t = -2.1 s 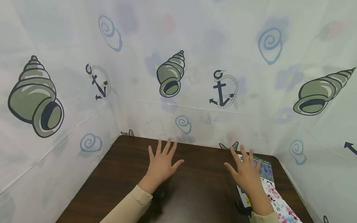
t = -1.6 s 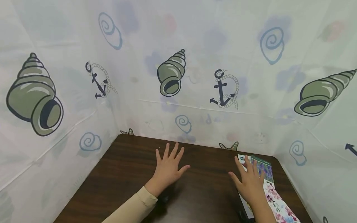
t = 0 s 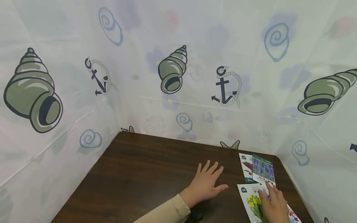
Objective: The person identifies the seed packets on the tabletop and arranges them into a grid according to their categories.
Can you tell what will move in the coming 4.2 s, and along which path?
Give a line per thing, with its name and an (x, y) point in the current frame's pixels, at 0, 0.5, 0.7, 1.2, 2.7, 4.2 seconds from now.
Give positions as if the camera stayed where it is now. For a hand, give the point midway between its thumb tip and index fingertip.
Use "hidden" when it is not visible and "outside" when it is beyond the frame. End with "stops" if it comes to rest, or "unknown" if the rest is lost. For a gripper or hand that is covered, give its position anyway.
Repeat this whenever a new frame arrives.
yellow flower seed packet: (254, 204) (254, 204) (254, 204) (255, 204) (243, 203) (232, 198)
left hand: (221, 176) (234, 185) unknown
right hand: (258, 184) (259, 187) (259, 187) (261, 189) (260, 193) (260, 193)

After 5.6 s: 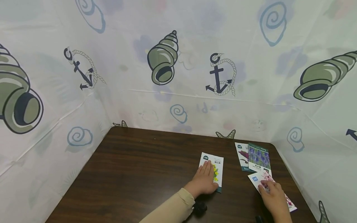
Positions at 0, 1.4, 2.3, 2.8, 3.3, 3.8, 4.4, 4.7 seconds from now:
yellow flower seed packet: (210, 172) (191, 157) (181, 152) (176, 149) (176, 149) (175, 148) (172, 146) (172, 146)
left hand: (211, 173) (191, 158) (180, 152) (176, 149) (176, 149) (173, 151) (171, 149) (171, 149)

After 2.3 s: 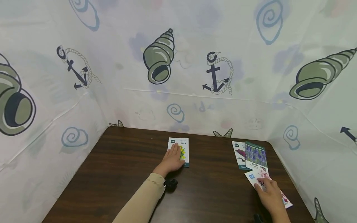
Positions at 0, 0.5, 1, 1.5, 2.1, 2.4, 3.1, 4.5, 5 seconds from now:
yellow flower seed packet: (178, 151) (173, 149) (173, 149) (172, 148) (169, 146) stops
pink blossom seed packet: (268, 188) (268, 188) (268, 188) (268, 188) (268, 188) (267, 187) (262, 190) (248, 192) (246, 194)
left hand: (178, 152) (173, 149) (173, 149) (170, 150) stops
right hand: (252, 181) (252, 181) (251, 181) (251, 181) (251, 181) (253, 183) (251, 185) (241, 186) (236, 187)

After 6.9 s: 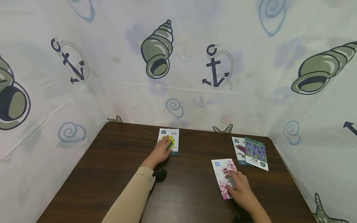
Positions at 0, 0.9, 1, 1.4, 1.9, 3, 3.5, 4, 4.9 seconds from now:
pink blossom seed packet: (227, 178) (223, 172) (223, 172) (222, 170) (220, 167) (211, 157) (206, 152) (203, 148) (199, 144)
right hand: (221, 181) (215, 176) (215, 176) (214, 175) (212, 172) (203, 161) (199, 156) (196, 152) (195, 154)

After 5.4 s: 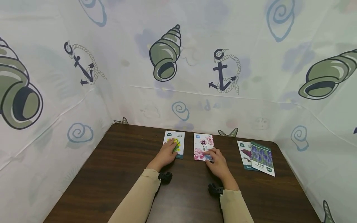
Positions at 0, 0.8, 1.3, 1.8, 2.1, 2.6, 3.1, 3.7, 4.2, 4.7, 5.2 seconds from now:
lavender seed packet: (262, 158) (262, 158) (262, 158) (262, 158) (262, 158) (262, 157) (262, 157) (261, 158) (258, 157) (249, 158) (241, 159)
right hand: (200, 156) (213, 150) (236, 149) (250, 152) (263, 156) (267, 160) (264, 162) (263, 161) (264, 157) (256, 156) (247, 157)

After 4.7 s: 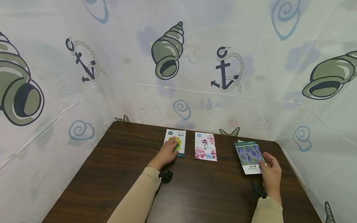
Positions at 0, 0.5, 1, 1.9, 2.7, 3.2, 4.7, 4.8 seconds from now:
lavender seed packet: (250, 157) (243, 159) (240, 163) (241, 175) (240, 181) (237, 183) (221, 189) (220, 189)
right hand: (258, 156) (249, 157) (242, 164) (239, 176) (233, 178) (229, 181) (215, 188) (214, 187)

